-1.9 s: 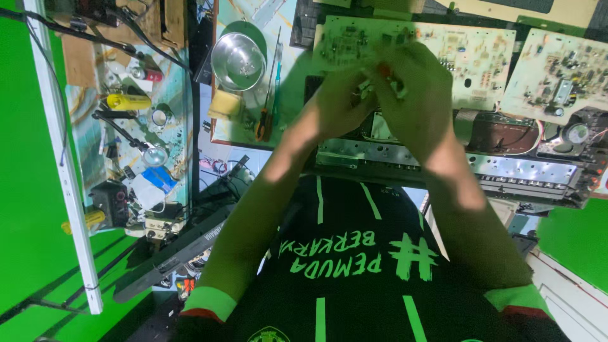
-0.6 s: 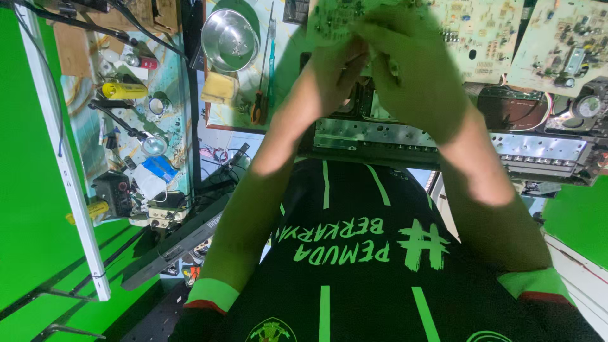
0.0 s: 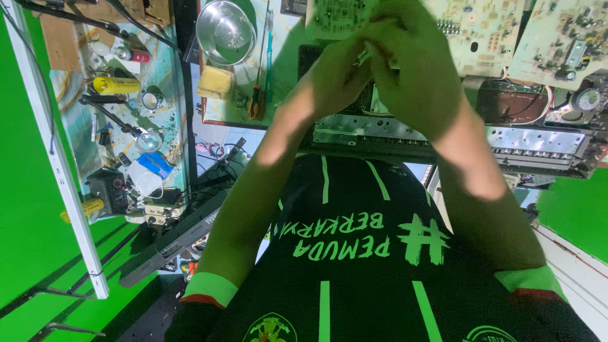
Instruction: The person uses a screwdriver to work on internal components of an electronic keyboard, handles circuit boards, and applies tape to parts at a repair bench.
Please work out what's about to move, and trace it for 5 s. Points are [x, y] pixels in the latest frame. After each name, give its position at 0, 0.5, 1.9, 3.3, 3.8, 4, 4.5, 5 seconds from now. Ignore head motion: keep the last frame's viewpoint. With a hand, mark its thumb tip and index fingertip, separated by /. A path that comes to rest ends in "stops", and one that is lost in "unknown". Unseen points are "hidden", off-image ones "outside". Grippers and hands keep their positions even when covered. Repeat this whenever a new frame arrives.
orange-handled screwdriver: [385, 34] [382, 24] hidden [305, 23] outside outside [281, 15] [155, 130]
left hand: [378, 61]/[384, 45] [371, 53]/[376, 40] [391, 30]/[397, 25] [305, 35]/[307, 9] outside outside [295, 11]/[293, 0] [166, 136]/[173, 139]
right hand: [370, 50]/[366, 26] [361, 28]/[374, 17] [386, 9]/outside [327, 44]/[327, 22] [325, 28]/[323, 21] [319, 10]/[320, 2] [300, 24]/[305, 2] [176, 136]/[181, 130]

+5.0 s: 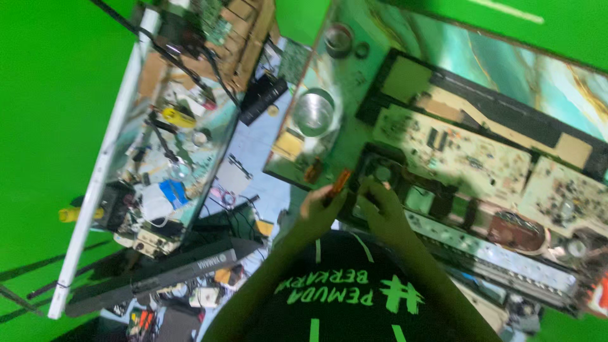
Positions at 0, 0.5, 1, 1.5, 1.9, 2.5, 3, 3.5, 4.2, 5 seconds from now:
orange-handled screwdriver: [334, 190] [153, 204] [18, 245] outside outside outside outside outside outside [65, 314]
left hand: [344, 196]/[340, 198] [156, 218]/[159, 216] [22, 244]/[35, 246] outside outside outside outside outside outside [68, 305]/[74, 302]
right hand: [360, 199]/[363, 197] [227, 215]/[231, 220] [114, 225]/[116, 226] [73, 235]/[76, 235] [50, 253]/[53, 255] [25, 274]/[30, 274] [45, 296]/[49, 296] [57, 329]/[59, 329] [62, 331]/[65, 329] [71, 283]/[74, 282]

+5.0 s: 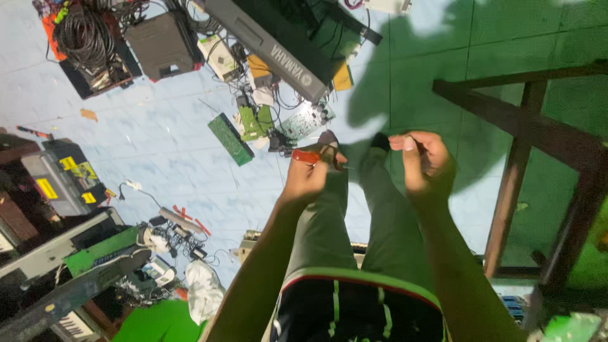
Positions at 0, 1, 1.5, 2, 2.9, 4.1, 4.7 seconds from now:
orange-handled screwdriver: [309, 158] [312, 102] [303, 108] [306, 100] stops
dark grey Yamaha keyboard: [261, 33] [269, 28] [263, 45] [267, 38] [276, 48] [275, 50] [275, 37]
left hand: [330, 149]/[341, 155] [313, 98]/[311, 89] [303, 110]/[301, 107] [306, 100]/[307, 96] [311, 100]/[310, 96] [311, 105]/[309, 101] [311, 99]/[310, 93]
right hand: [407, 141]/[404, 138] [354, 88]/[354, 81] [354, 100]/[352, 96] [358, 94]/[355, 89] [385, 114]/[382, 113] [370, 106]/[368, 105] [369, 100]/[367, 99]

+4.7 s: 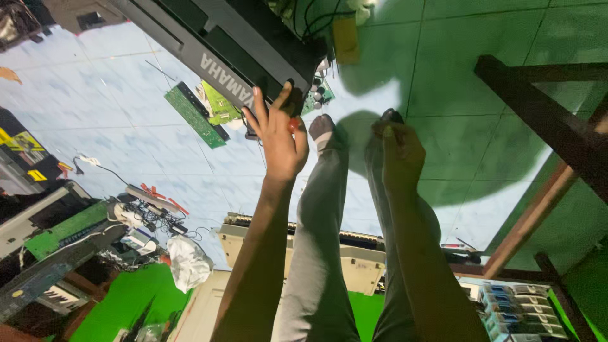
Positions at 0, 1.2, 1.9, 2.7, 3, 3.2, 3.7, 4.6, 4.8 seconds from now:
orange-handled screwdriver: [294, 125] [275, 125] [275, 133] [272, 134] [268, 135] [276, 128] [298, 120] [305, 124] [306, 127]
dark grey Yamaha keyboard: [223, 33] [195, 35] [192, 27] [185, 33] [198, 44] [202, 41] [224, 49] [240, 42] [244, 42]
yellow sponge: [346, 41] [346, 41] [346, 41] [346, 41] [346, 41] [346, 41] [346, 41] [355, 65] [354, 74]
left hand: [296, 123]/[294, 113] [278, 126]/[264, 93] [279, 135]/[265, 100] [273, 136]/[264, 103] [271, 134]/[261, 102] [279, 126]/[270, 93] [296, 116]/[297, 78] [313, 107]/[312, 82] [310, 105]/[313, 86]
right hand: [386, 130]/[384, 125] [299, 134]/[317, 103] [298, 135]/[313, 99] [289, 137]/[301, 105] [287, 141]/[299, 110] [297, 120]/[307, 98] [355, 83]/[367, 69] [361, 77]/[366, 65] [359, 80]/[364, 74]

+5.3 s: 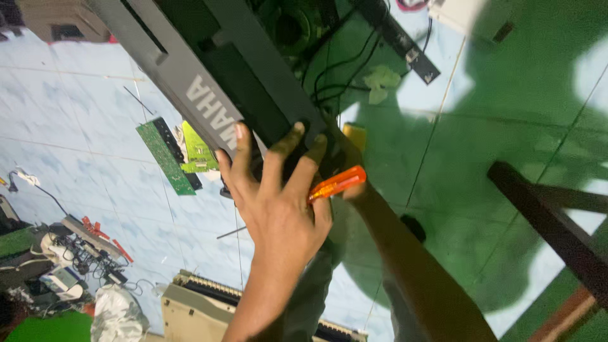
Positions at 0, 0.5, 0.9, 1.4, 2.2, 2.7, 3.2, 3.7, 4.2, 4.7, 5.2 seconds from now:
orange-handled screwdriver: [313, 194] [293, 205] [235, 241] [242, 225] [242, 231] [237, 232] [233, 233] [230, 235] [225, 236] [222, 239] [220, 242]
dark grey Yamaha keyboard: [204, 62] [185, 63] [165, 111] [164, 119] [161, 123] [169, 121] [163, 121] [161, 117] [150, 106] [146, 105] [144, 104]
yellow sponge: [354, 139] [354, 139] [354, 139] [354, 139] [354, 139] [354, 139] [354, 139] [354, 139] [354, 139] [354, 139] [331, 163]
long black panel strip with white markings: [401, 43] [401, 43] [401, 43] [401, 43] [401, 43] [401, 43] [401, 43] [401, 43] [386, 48] [375, 69] [354, 79]
crumpled white tissue: [381, 83] [381, 83] [381, 83] [381, 83] [381, 83] [381, 83] [381, 83] [373, 107] hidden hidden hidden
black cable: [342, 81] [342, 81] [342, 81] [342, 81] [342, 81] [332, 105] [333, 104] [330, 106] [330, 106] [335, 108] [323, 105]
left hand: [313, 187]/[321, 142] [294, 201]/[302, 160] [241, 226]/[255, 196] [240, 228]/[249, 185] [248, 212]/[257, 178] [245, 205]/[255, 179] [244, 207]/[251, 182] [246, 210]/[250, 185] [240, 209]/[244, 184] [234, 213]/[239, 187] [235, 218]/[240, 189]
right hand: [304, 172]/[308, 133] [309, 205]/[305, 146] [273, 219]/[286, 165] [267, 218]/[280, 170] [351, 135]/[357, 114] [349, 135]/[354, 129] [347, 142]/[350, 130] [361, 127]/[361, 114] [387, 85]/[404, 50] [372, 120]/[385, 101] [352, 134]/[356, 107]

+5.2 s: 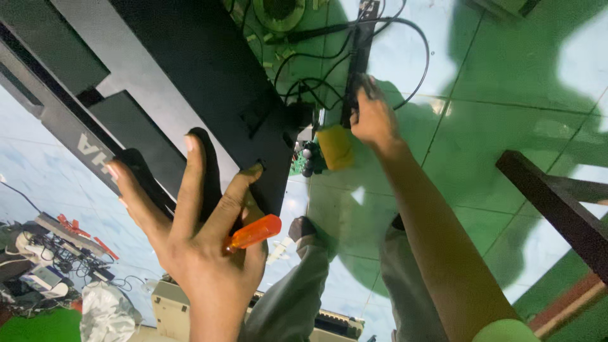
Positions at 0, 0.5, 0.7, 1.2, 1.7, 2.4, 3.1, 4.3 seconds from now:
orange-handled screwdriver: [233, 242] [229, 248] [228, 252] [227, 256] [272, 272] hidden hidden hidden
dark grey Yamaha keyboard: [133, 81] [131, 90] [132, 93] [130, 92] [82, 114] outside stops
yellow sponge: [335, 147] [321, 159] stops
long black panel strip with white markings: [360, 55] [339, 66] [340, 67] [364, 63] [367, 69] [367, 69] [367, 69] hidden
crumpled white tissue: hidden hidden hidden [411, 105] [391, 131] [391, 131] hidden hidden
black cable: [333, 84] [335, 101] [335, 101] [335, 101] [335, 101] hidden hidden hidden
left hand: [248, 214]/[252, 181] [243, 225]/[250, 187] [242, 228]/[251, 189] [241, 228]/[246, 192] [269, 250]/[250, 181] unknown
right hand: [357, 116]/[362, 86] [348, 126]/[343, 84] [348, 127]/[345, 97] [370, 118]/[386, 84] [277, 281]/[300, 206] unknown

